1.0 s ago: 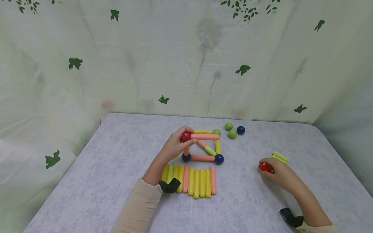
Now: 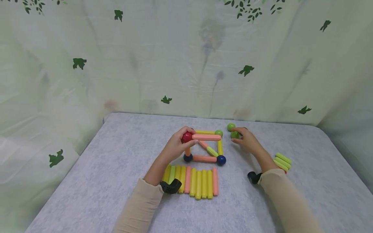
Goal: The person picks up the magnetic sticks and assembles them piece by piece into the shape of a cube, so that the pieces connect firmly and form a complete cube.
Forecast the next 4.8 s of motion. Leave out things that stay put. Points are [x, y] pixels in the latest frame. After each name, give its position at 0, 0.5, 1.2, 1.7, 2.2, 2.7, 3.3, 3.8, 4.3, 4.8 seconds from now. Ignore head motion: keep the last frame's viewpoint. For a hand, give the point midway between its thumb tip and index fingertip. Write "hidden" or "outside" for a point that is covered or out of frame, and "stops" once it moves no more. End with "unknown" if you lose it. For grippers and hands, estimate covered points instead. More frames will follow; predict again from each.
short red stick: [271, 175] [271, 175] [271, 175] [271, 175] [271, 175] [271, 175] [271, 175] [271, 175] [271, 175] [251, 165]
green magnetic ball: [235, 135] [235, 134] [227, 139] stops
long pink stick: [215, 182] [215, 182] [215, 182] [215, 182] [221, 185] [226, 153] [225, 150] stops
long pink stick: hidden hidden hidden hidden hidden hidden hidden [160, 178] [158, 183] [166, 159]
left hand: [191, 138] [192, 138] [192, 139] [192, 139] [192, 138] [192, 139] [190, 134] [166, 150] [159, 175] [161, 152]
right hand: [226, 134] [227, 133] [225, 139] [213, 171] [209, 173] [219, 149] [223, 148] [258, 165] [262, 174] [239, 165]

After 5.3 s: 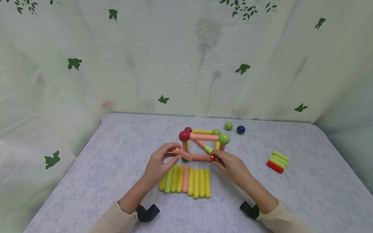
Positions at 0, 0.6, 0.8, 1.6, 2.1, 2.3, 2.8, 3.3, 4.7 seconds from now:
magnetic stick and ball cube frame: [203, 146] [203, 146] [203, 146] [203, 144] [203, 145] [204, 145] [204, 142] [207, 137] [209, 140]
short red stick: [214, 158] [213, 157] [214, 158] [213, 156] [213, 154] [212, 154] [210, 152] [204, 148] hidden
green magnetic ball: [224, 139] [224, 139] [224, 139] [224, 139] [224, 139] [224, 139] [222, 138] [213, 137] [196, 133]
long pink stick: [222, 148] [222, 148] [222, 148] [222, 148] [222, 148] [222, 148] [219, 151] [211, 152] [195, 146]
long pink stick: [183, 154] [200, 154] [200, 154] [199, 147] [200, 146] [200, 146] [199, 141] [198, 133] hidden
left hand: [175, 152] [191, 153] [193, 153] [184, 138] [184, 138] [184, 138] [184, 129] [186, 118] [194, 133]
right hand: [207, 159] [203, 159] [201, 157] [196, 151] [205, 147] [217, 136] [214, 138] [204, 138] [218, 157]

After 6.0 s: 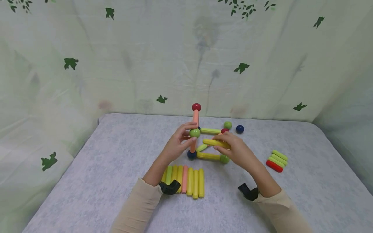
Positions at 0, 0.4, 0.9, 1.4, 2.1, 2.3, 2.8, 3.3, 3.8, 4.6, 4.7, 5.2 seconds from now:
long yellow stick: [216, 143] [213, 136] stops
dark blue magnetic ball: [240, 129] [240, 129] [240, 129] [240, 129] [242, 129] [240, 130] [232, 136] stops
long yellow stick: [202, 183] [202, 183] [202, 183] [202, 183] [202, 183] [202, 183] [202, 183] [202, 183] [201, 183] [226, 153] [228, 149] [228, 150]
left hand: [191, 133] [192, 133] [199, 135] stops
right hand: [207, 145] [205, 137] [210, 137] [233, 126] [234, 127] [232, 128] [225, 136] [215, 161] [194, 178] [220, 148] stops

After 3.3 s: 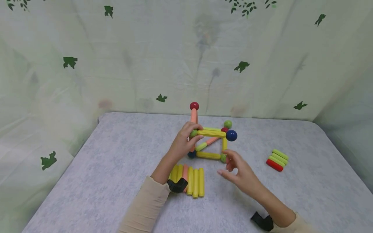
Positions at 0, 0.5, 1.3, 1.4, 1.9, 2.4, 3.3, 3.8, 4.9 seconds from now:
long yellow stick: [202, 183] [201, 182] [226, 152] [228, 148] stops
long yellow stick: hidden hidden hidden hidden hidden [163, 177] [161, 173] [174, 154] [206, 150]
short red stick: [274, 165] [274, 165] [274, 165] [274, 165] [274, 165] [271, 164] [267, 162] [236, 157] [220, 155]
left hand: [198, 133] [197, 134] [197, 133] [197, 134] [197, 133] [172, 141] [160, 163] [167, 152] [198, 150]
right hand: [215, 160] [194, 177] [220, 147] [222, 144] [222, 145] [242, 149] [257, 162] [227, 157] [206, 154]

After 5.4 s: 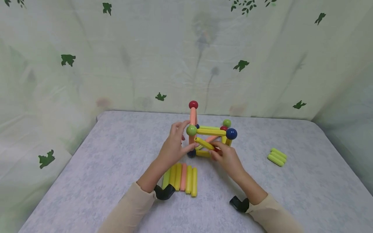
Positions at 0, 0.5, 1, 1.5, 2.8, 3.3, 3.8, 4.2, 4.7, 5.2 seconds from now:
magnetic stick and ball cube frame: [208, 138] [209, 137] [209, 138] [208, 135] [211, 129] [213, 125] [212, 127] [205, 127] stops
short red stick: hidden hidden hidden hidden hidden [205, 116] [204, 119] [198, 119] stops
green magnetic ball: [191, 130] [192, 132] [193, 132] [191, 125] [191, 111] [196, 102] [198, 102] [191, 103] stops
long pink stick: [191, 140] [191, 140] hidden hidden [191, 124] hidden hidden hidden hidden hidden
long pink stick: hidden hidden hidden [199, 114] [209, 113] [215, 108] [217, 111] [210, 111] stops
long yellow stick: [212, 132] [212, 132] [213, 132] [210, 129] [199, 121] [199, 111] [198, 113] [191, 113] stops
dark blue magnetic ball: [231, 133] [231, 133] [232, 132] [229, 133] [211, 136] [204, 126] [198, 127] [191, 128] stops
long yellow stick: [228, 143] [228, 143] [228, 147] [225, 146] hidden hidden [196, 140] [190, 141] stops
short red stick: [219, 153] [219, 152] [220, 151] [216, 149] [203, 147] [198, 135] hidden hidden hidden hidden
left hand: [189, 134] [190, 133] [191, 134] [190, 128] [209, 137] [202, 126] [196, 128] [189, 128] stops
right hand: [203, 148] [204, 146] [224, 131] [221, 135] [225, 143] [222, 145] [219, 150] [213, 150] [192, 185] [196, 179]

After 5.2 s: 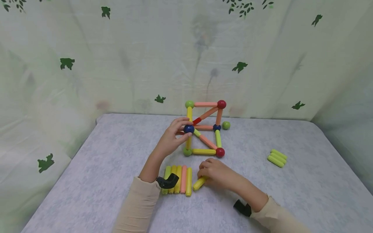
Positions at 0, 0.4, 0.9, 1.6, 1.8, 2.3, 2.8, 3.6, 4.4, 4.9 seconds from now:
long yellow stick: [200, 183] [209, 137] [207, 132] stops
long yellow stick: [189, 182] [189, 182] [189, 182] [189, 182] [189, 182] [189, 182] [189, 182] [189, 182] [190, 182] [211, 158]
left hand: [186, 129] [186, 129] [191, 130] stops
right hand: [196, 181] [201, 140] [200, 133] [224, 126] [220, 125] [221, 124] [223, 128] [209, 155] [183, 182] [205, 158]

